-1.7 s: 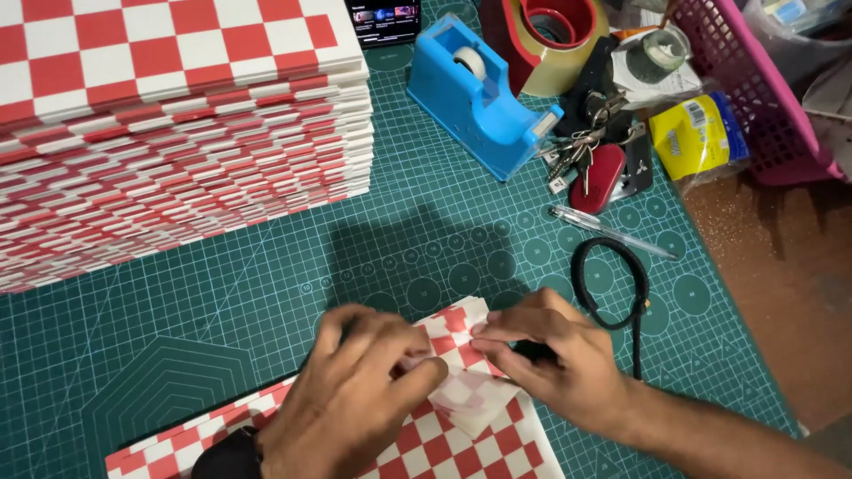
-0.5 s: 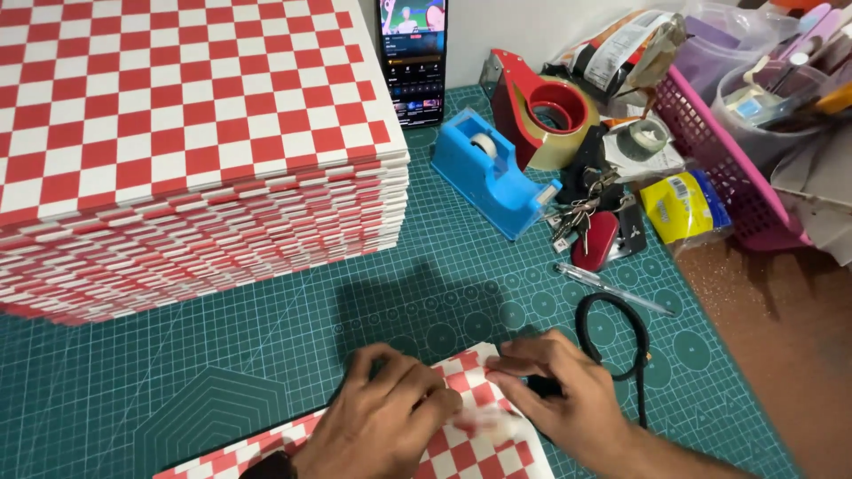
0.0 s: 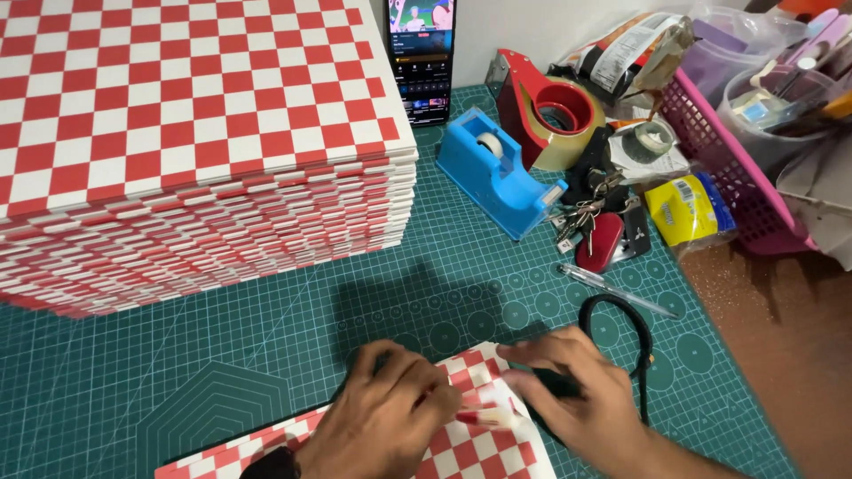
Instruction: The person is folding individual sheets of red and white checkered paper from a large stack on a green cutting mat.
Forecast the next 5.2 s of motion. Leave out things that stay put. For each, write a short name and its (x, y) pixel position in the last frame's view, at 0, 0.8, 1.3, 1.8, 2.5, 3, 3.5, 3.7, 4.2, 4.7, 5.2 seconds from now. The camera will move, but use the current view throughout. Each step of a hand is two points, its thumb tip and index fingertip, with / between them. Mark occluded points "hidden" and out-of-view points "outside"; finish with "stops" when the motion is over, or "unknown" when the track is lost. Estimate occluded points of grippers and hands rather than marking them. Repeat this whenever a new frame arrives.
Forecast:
red and white checkered paper sheets: (453, 452) (476, 413) (469, 359) (469, 375) (476, 401) (475, 410) (476, 418) (475, 422) (468, 438) (460, 445) (453, 446)
right hand: (507, 380)/(517, 354) (512, 383)/(527, 371) (504, 353)/(501, 364) (495, 365)/(501, 341) (499, 371)/(506, 341) (497, 394)/(510, 386) (492, 379)/(499, 356) (496, 397)/(507, 379) (494, 382)/(499, 360) (496, 374)/(498, 356) (505, 375)/(505, 352)

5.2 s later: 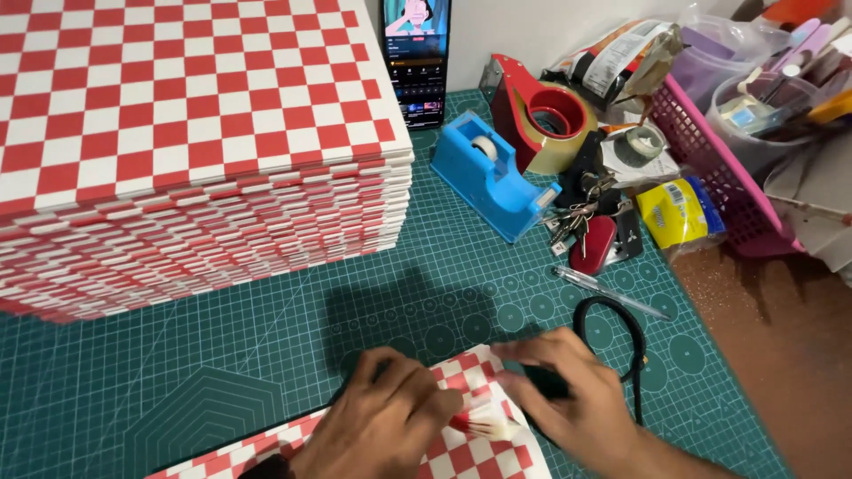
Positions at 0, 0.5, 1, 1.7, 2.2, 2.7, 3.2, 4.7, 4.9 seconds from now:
red and white checkered paper sheets: (453, 452) (446, 460) outside outside outside (438, 474) (437, 475) (442, 463) (463, 435)
left hand: (455, 438)/(450, 400) (439, 422)/(444, 409) (434, 403)/(451, 404) (439, 405)/(450, 411) (434, 404)/(452, 404) (437, 397)/(453, 402) stops
right hand: (504, 380)/(504, 357) (497, 378)/(500, 359) (510, 393)/(518, 371) (492, 386)/(505, 358) (490, 388)/(506, 358) (495, 386)/(507, 351) (492, 386)/(507, 352) (502, 380)/(510, 352) (490, 380)/(499, 355)

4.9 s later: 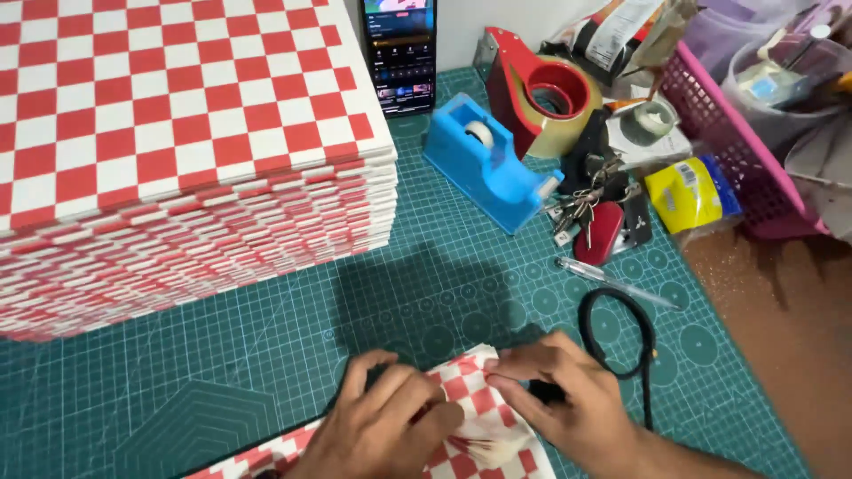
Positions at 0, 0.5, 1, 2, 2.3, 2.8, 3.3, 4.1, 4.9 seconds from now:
red and white checkered paper sheets: (463, 452) (449, 462) (448, 461) (454, 472) (453, 474) (447, 475) (448, 477) outside outside
left hand: (438, 417)/(449, 421) (433, 423)/(441, 414) (453, 431)/(446, 414) (430, 420)/(444, 419) (436, 424)/(450, 410) (432, 417)/(442, 420) (432, 412)/(450, 401) (422, 411)/(442, 424) (440, 417)/(443, 423)
right hand: (491, 391)/(499, 364) (496, 389)/(502, 362) (498, 410)/(511, 385) (492, 396)/(505, 366) (503, 411)/(518, 392) (490, 398)/(501, 374) (491, 399)/(498, 363) (495, 391)/(498, 363) (505, 392)/(509, 360)

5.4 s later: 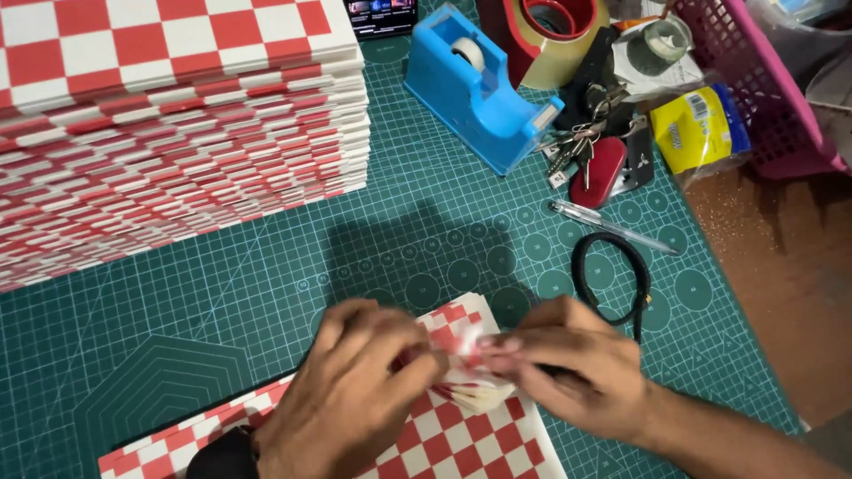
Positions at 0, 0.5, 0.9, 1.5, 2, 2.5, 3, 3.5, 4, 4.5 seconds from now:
left hand: (424, 372)/(436, 359) (425, 364)/(434, 359) (416, 365)/(428, 375) (404, 357)/(426, 352) (414, 372)/(435, 368) (424, 364)/(435, 352) (422, 371)/(433, 365) (421, 362)/(434, 365) (421, 360)/(429, 371) (417, 356)/(437, 367)
right hand: (500, 362)/(507, 339) (501, 362)/(499, 339) (481, 349)/(484, 324) (485, 342)/(483, 307) (481, 346)/(482, 313) (499, 358)/(503, 337) (481, 352)/(478, 325) (481, 346)/(489, 311) stops

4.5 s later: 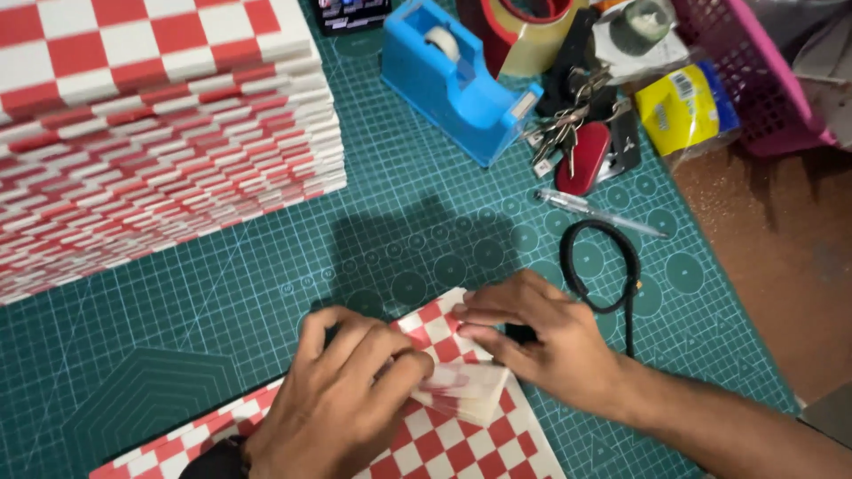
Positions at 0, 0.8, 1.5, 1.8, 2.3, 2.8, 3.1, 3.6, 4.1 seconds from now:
red and white checkered paper sheets: (419, 446) (420, 447) (419, 446) (418, 435) (426, 398) (432, 377) (435, 390) (337, 370) (332, 339)
left hand: (398, 360)/(419, 369) (401, 385)/(411, 372) (403, 365)/(417, 379) (399, 371)/(418, 369) (411, 374)/(424, 361) outside outside outside outside
right hand: (468, 344)/(467, 309) (470, 338)/(466, 310) (462, 345)/(462, 318) (472, 368)/(470, 352) (468, 401)/(504, 384) (502, 467)/(458, 382) (499, 475)/(469, 433) (532, 385)/(494, 369) (628, 452)/(592, 379)

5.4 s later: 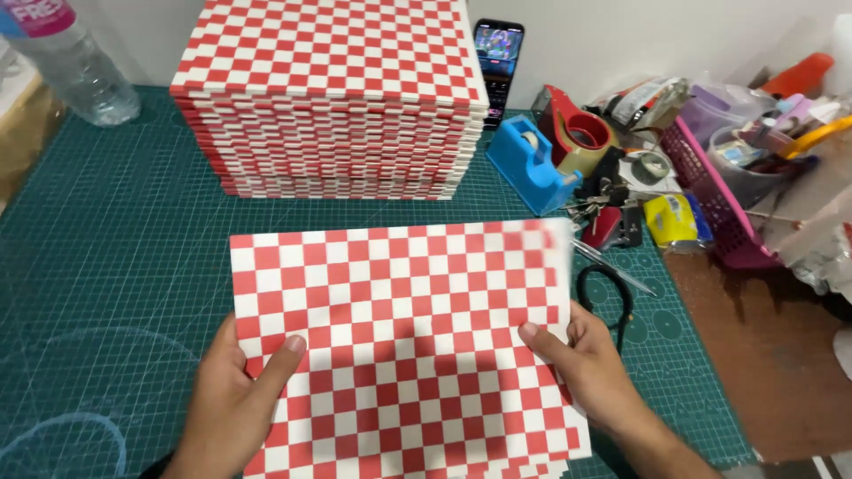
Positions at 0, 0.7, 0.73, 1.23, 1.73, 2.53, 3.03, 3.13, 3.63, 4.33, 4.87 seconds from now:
red and white checkered paper sheets: (406, 349) (66, 363) (70, 364) (104, 364) (98, 375) (98, 375) (98, 375) (98, 375) (98, 375) hidden hidden
red and white checkered paper sheets: (416, 389) (416, 389) (416, 389) (416, 389) (416, 389) (416, 389) (437, 383) (439, 389) (445, 400) (454, 391) (455, 392)
left hand: (295, 340)/(287, 310) outside outside outside (9, 235)/(9, 221) (452, 289)/(458, 273) (448, 276)/(455, 278) (446, 276)/(449, 290) (432, 291)/(442, 301) (446, 276)/(450, 295) (456, 292)/(459, 291)
right hand: (528, 326)/(521, 302) (155, 343)/(146, 322) (147, 346)/(146, 322) (165, 348)/(205, 303) (514, 274)/(512, 257) (507, 292)/(515, 267) (518, 319)/(528, 290) (522, 307)/(534, 272) (518, 301)/(533, 266) (507, 302)/(527, 268) (508, 300)/(522, 273)

